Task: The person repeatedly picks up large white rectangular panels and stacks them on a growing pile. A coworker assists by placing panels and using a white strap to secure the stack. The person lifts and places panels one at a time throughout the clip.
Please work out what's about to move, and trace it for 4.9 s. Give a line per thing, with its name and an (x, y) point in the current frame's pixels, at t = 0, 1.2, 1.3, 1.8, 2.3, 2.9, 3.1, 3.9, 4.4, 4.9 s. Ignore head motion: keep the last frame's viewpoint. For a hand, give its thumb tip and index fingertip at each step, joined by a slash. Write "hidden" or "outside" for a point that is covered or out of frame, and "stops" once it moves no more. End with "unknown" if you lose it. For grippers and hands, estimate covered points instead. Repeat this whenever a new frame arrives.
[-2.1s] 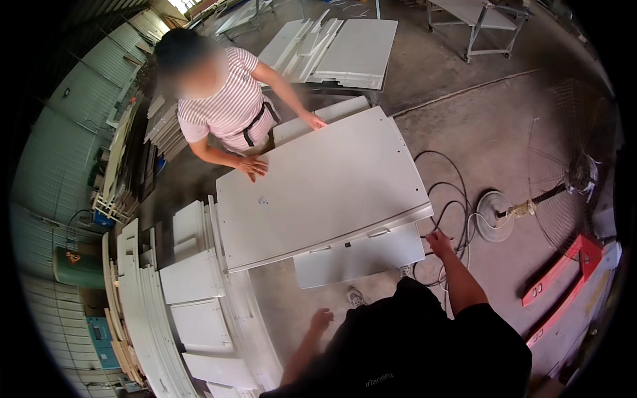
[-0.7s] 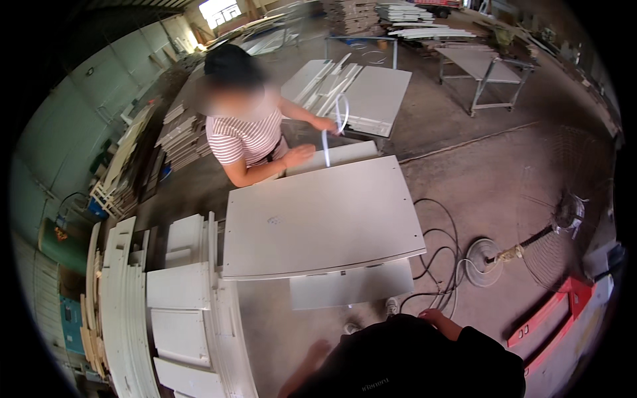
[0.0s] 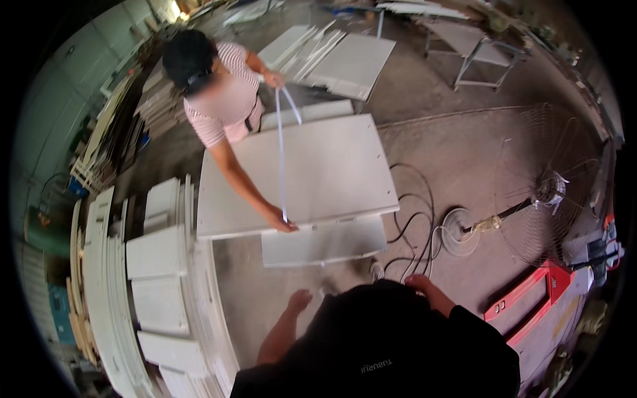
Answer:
left hand: (310, 296)/(309, 294) (340, 318)/(336, 316) (338, 317)/(335, 315) (330, 311)/(325, 308) (334, 315)/(329, 314) (332, 306)/(326, 305) (333, 306)/(328, 305) (335, 304)/(329, 304) (327, 310)/(323, 307) (331, 306)/(327, 303)
right hand: (405, 283)/(407, 284) (403, 255)/(402, 257) (404, 254)/(404, 256) (399, 259)/(400, 262) stops

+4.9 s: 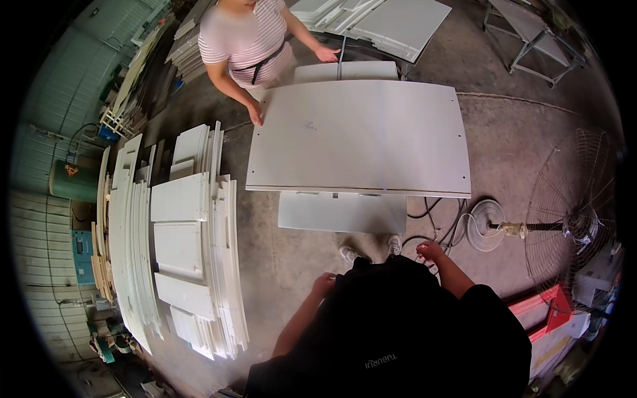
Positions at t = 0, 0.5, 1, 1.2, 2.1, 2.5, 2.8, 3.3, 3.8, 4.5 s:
left hand: (337, 280)/(334, 274) (329, 269)/(328, 265) (343, 245)/(342, 240) (350, 257)/(348, 251) (342, 258)/(341, 254) (354, 255)/(353, 250) (384, 256)/(381, 249) (351, 279)/(351, 278) (366, 280)/(362, 279) (368, 265)/(366, 265)
right hand: (418, 249)/(418, 250) (416, 246)/(417, 249) (416, 246)/(415, 249) (418, 250)/(417, 253) (424, 262)/(425, 260) (433, 230)/(432, 231) (442, 231)/(441, 232) (437, 224)/(437, 228) (444, 229)/(444, 231) (450, 222)/(448, 223)

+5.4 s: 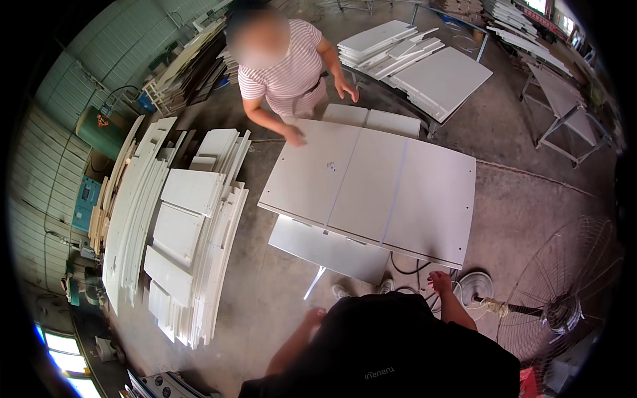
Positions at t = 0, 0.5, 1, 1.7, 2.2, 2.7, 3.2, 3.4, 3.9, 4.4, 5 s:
strapped bundle of white panels: (370, 188) (370, 188) (370, 188) (373, 191) (370, 188) (346, 200) (330, 235) (329, 245) (331, 239) (319, 233) (241, 256)
left hand: (328, 315)/(324, 314) (325, 310)/(324, 310) (342, 305)/(342, 303) (331, 329)/(328, 330) (324, 294)/(328, 293) (286, 212)/(295, 215) (269, 259)/(282, 261) (269, 273)/(284, 277) (273, 277)/(288, 284) (274, 276)/(289, 284) (236, 285)/(249, 279)
right hand: (433, 273)/(431, 275) (451, 255)/(451, 260) (463, 244)/(469, 247) (464, 240)/(458, 253) (468, 241)/(465, 256) (426, 286)/(422, 302) (441, 295)/(429, 309) (459, 255)/(452, 259) (452, 241)/(449, 246) (443, 263)/(449, 264) (296, 367)/(320, 360)

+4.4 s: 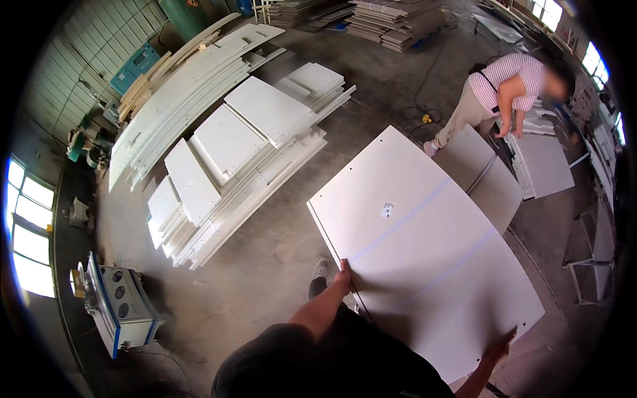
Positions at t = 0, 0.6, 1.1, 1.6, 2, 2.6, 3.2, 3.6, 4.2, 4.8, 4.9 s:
strapped bundle of white panels: (428, 249) (336, 229) (245, 234) (222, 238) (192, 227) (174, 208) (170, 199) (179, 201) (183, 190) stops
left hand: (344, 259)/(349, 272) (287, 243)/(303, 243) (212, 255)/(230, 253) (193, 261)/(207, 263) (170, 248)/(181, 254) (156, 234)/(161, 238) (165, 249)/(165, 251) (178, 258)/(180, 265) (173, 257)/(173, 258) (185, 267)/(187, 266) (193, 270)/(194, 270)
right hand: (514, 333)/(508, 334) outside/(431, 395) (333, 395)/(355, 374) (270, 344)/(293, 333) (218, 263)/(231, 262) (199, 214)/(207, 219) (196, 225)/(203, 233) (202, 260)/(207, 264) (194, 288)/(198, 293) (207, 318)/(213, 320) (218, 328)/(225, 330)

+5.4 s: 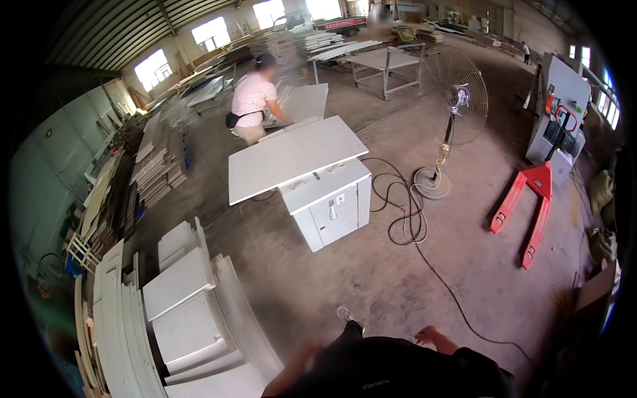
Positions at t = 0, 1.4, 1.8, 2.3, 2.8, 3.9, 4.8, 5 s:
large white panel with sticker: (305, 103) (305, 103) (305, 103) (305, 103) (305, 103) (305, 103) (302, 162) (298, 166)
left hand: (324, 349)/(325, 348) (359, 262)/(358, 262) (366, 260)/(364, 261) (361, 247)/(361, 251) (357, 244)/(355, 244) (380, 219)/(379, 224) (385, 218)/(387, 225) (380, 211)/(382, 218)
right hand: (419, 337)/(418, 340) (439, 224)/(439, 228) (429, 212)/(430, 216) (441, 224)/(442, 228) (425, 197)/(426, 199) (391, 161)/(392, 165) (363, 162)/(368, 165) (360, 164)/(367, 166)

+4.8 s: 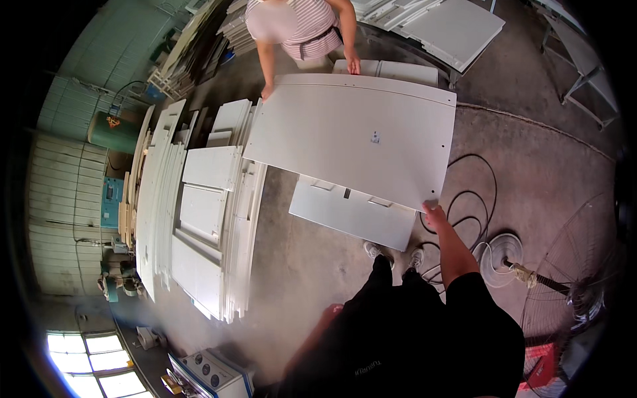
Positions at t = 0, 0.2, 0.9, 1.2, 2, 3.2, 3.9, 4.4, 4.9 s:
left hand: (342, 307)/(342, 309) (341, 301)/(339, 304) (339, 300)/(340, 303) (341, 293)/(340, 296) (346, 288)/(345, 290) (350, 295)/(349, 295) (347, 293)/(347, 292) stops
right hand: (424, 206)/(431, 209) (416, 206)/(428, 209) (415, 212)/(430, 205) (410, 232)/(421, 208) (405, 235)/(412, 218) stops

